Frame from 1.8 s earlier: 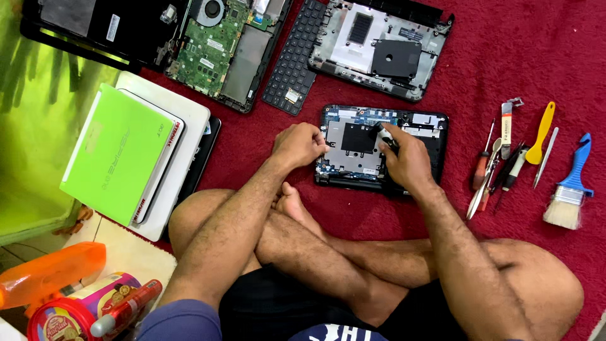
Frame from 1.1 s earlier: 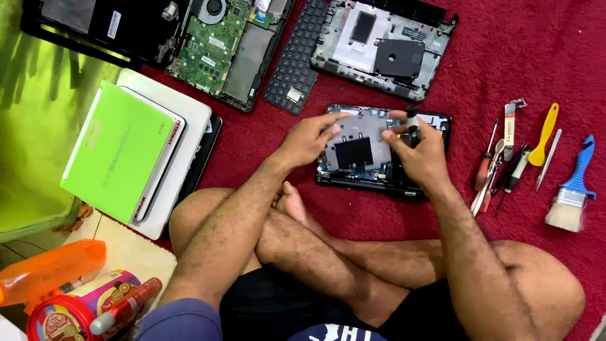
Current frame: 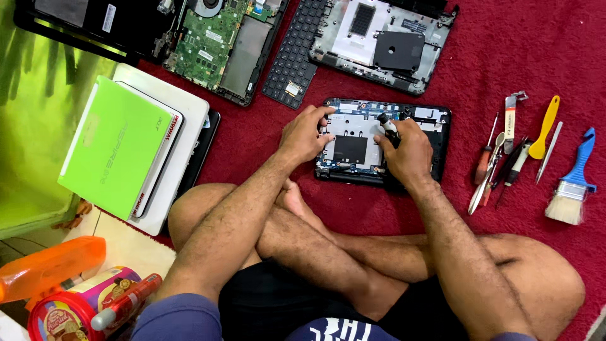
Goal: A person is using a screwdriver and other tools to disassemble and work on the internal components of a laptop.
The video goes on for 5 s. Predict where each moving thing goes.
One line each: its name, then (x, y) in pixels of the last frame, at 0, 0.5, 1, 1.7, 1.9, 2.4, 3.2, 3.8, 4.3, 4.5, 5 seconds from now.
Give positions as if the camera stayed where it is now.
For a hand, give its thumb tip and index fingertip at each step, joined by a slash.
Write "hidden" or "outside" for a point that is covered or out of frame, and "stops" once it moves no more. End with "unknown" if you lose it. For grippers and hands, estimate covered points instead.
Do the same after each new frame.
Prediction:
black and silver precision screwdriver: (388, 128) (388, 128) (389, 126) (393, 124) (425, 114) (447, 102) (452, 98) (428, 112) (419, 116) (416, 117) (394, 120)
left hand: (330, 138)/(333, 111) (333, 142)/(336, 112) (334, 147)/(336, 113) (334, 144)/(335, 108) (293, 98)/(294, 92) (302, 122)/(302, 116) (307, 103)/(303, 107) (356, 124)/(356, 120) (359, 123)/(357, 121) (355, 120)/(355, 120) (343, 113)/(343, 122)
right hand: (379, 138)/(387, 124) (379, 139)/(389, 126) (379, 139)/(387, 126) (377, 138)/(392, 120) (400, 120)/(415, 103) (430, 109)/(445, 89) (434, 104)/(447, 92) (410, 112)/(457, 90) (399, 117)/(446, 103) (401, 113)/(445, 103) (382, 118)/(419, 102)

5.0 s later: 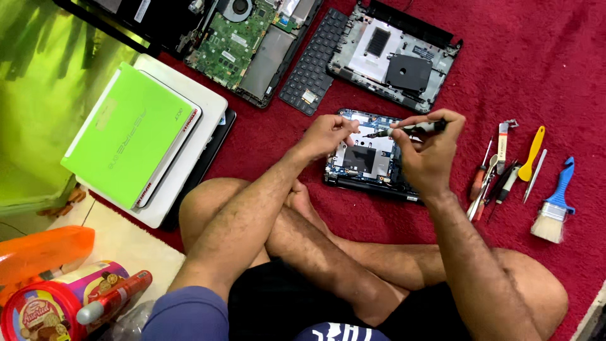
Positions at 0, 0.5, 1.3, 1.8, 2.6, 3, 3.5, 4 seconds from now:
black and silver precision screwdriver: (409, 129) (422, 122) (380, 129) (374, 131) (357, 136) (357, 140) (362, 135) (365, 133)
left hand: (357, 121)/(355, 130) (366, 129)/(366, 127) (354, 180)/(356, 155) (359, 185)/(356, 158) (362, 200)/(363, 162) (359, 197)/(363, 162) (330, 159)/(334, 157) (315, 125)/(317, 124)
right hand: (398, 127)/(433, 115) (408, 117)/(449, 107) (371, 131)/(384, 118) (367, 136)/(375, 123) (358, 134)/(364, 135) (355, 132)/(367, 133) (363, 133)/(363, 126) (362, 137)/(359, 117)

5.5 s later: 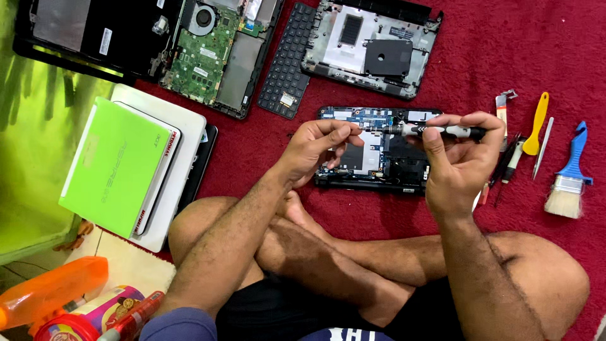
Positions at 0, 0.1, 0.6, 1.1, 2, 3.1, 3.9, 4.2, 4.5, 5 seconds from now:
black and silver precision screwdriver: (431, 131) (431, 132) (427, 135) (425, 137) (428, 132) (371, 126) (322, 125) stops
left hand: (348, 131)/(360, 131) (348, 131)/(360, 130) (351, 132)/(359, 132) (355, 138)/(359, 140) (350, 168)/(365, 141) (340, 180)/(362, 156) (343, 172)/(359, 157) (360, 178)/(352, 188) (367, 196)/(361, 201) (301, 151)/(304, 147)
right hand: (430, 127)/(466, 125) (429, 128)/(463, 128) (423, 132)/(459, 131) (417, 135)/(452, 128) (419, 130)/(450, 119) (364, 125)/(379, 111) (322, 125)/(315, 115) (310, 119)/(320, 119) (314, 122)/(322, 117) (319, 121)/(315, 112)

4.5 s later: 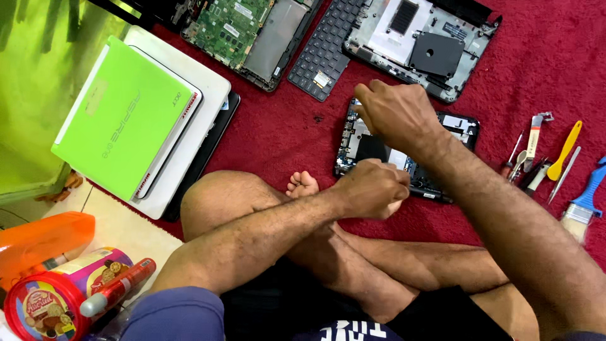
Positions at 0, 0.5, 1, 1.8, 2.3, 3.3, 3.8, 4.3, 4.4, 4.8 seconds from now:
black and silver precision screwdriver: (365, 114) (364, 113) (389, 105) (489, 151) (473, 139) (477, 133) (447, 136) (427, 134) (426, 134) (403, 134)
left hand: (402, 197)/(393, 201) (335, 137)/(336, 134) (333, 112)/(334, 110) (366, 103)/(365, 103) (402, 122)/(398, 124) (397, 105)/(404, 116) (379, 193)/(384, 150) (371, 191)/(381, 150) stops
right hand: (361, 110)/(370, 106) (364, 109)/(362, 99) (376, 110)/(378, 92) (484, 143)/(502, 139) (475, 136)/(510, 132) (491, 130)/(516, 132) (437, 129)/(459, 126) (419, 131)/(433, 127) (416, 131)/(430, 127) (403, 135)/(406, 134)

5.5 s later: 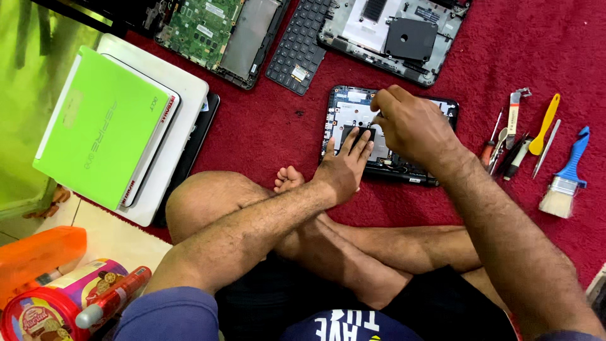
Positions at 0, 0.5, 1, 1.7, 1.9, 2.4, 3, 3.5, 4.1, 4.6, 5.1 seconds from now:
black and silver precision screwdriver: (376, 117) (378, 121) (376, 122) (374, 122) (373, 122) (381, 121) (385, 120) (385, 120) (413, 116) (425, 143) (420, 143)
left hand: (356, 188)/(370, 144) (358, 187)/(370, 144) (358, 186)/(370, 144) (355, 181)/(369, 144) (360, 180)/(370, 144) (307, 98)/(311, 93) (310, 98)/(310, 96) (314, 77)/(314, 77) (339, 124)/(342, 123) (358, 139)/(362, 133) (358, 140)/(362, 136)
right hand: (376, 120)/(380, 111) (387, 122)/(382, 118) (378, 118)/(385, 125) (376, 118)/(384, 117) (378, 115)/(389, 116) (376, 126)/(373, 96) (377, 124)/(385, 110) (381, 119)/(386, 106) (408, 111)/(428, 93) (425, 131)/(454, 123) (423, 133)/(443, 129)

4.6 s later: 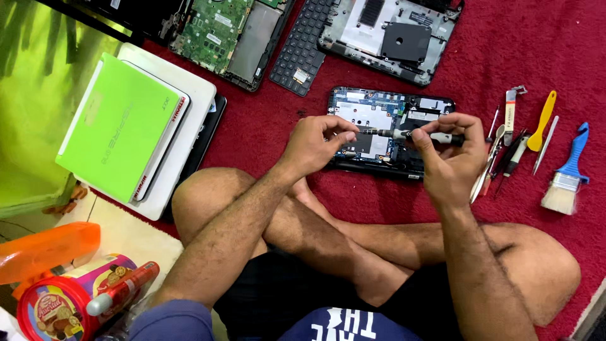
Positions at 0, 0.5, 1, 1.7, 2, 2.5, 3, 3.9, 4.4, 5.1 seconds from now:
black and silver precision screwdriver: (417, 136) (413, 137) (412, 135) (388, 146) (385, 147) (366, 154) (369, 152) (368, 154) (373, 149) (464, 146)
left hand: (353, 135)/(357, 129) (353, 136)/(358, 132) (353, 134)/(359, 131) (337, 164)/(357, 146) (340, 163)/(359, 147) (340, 155)/(359, 149) (302, 94)/(309, 89) (319, 107)/(316, 107) (308, 83)/(304, 91) (281, 78)/(286, 70)
right hand: (416, 125)/(444, 117) (415, 127)/(434, 124) (412, 130)/(440, 119) (381, 146)/(387, 142) (379, 145)/(384, 144) (368, 150)/(371, 151) (370, 151)/(377, 148) (371, 152)/(366, 145) (374, 152)/(372, 137) (451, 146)/(449, 134)

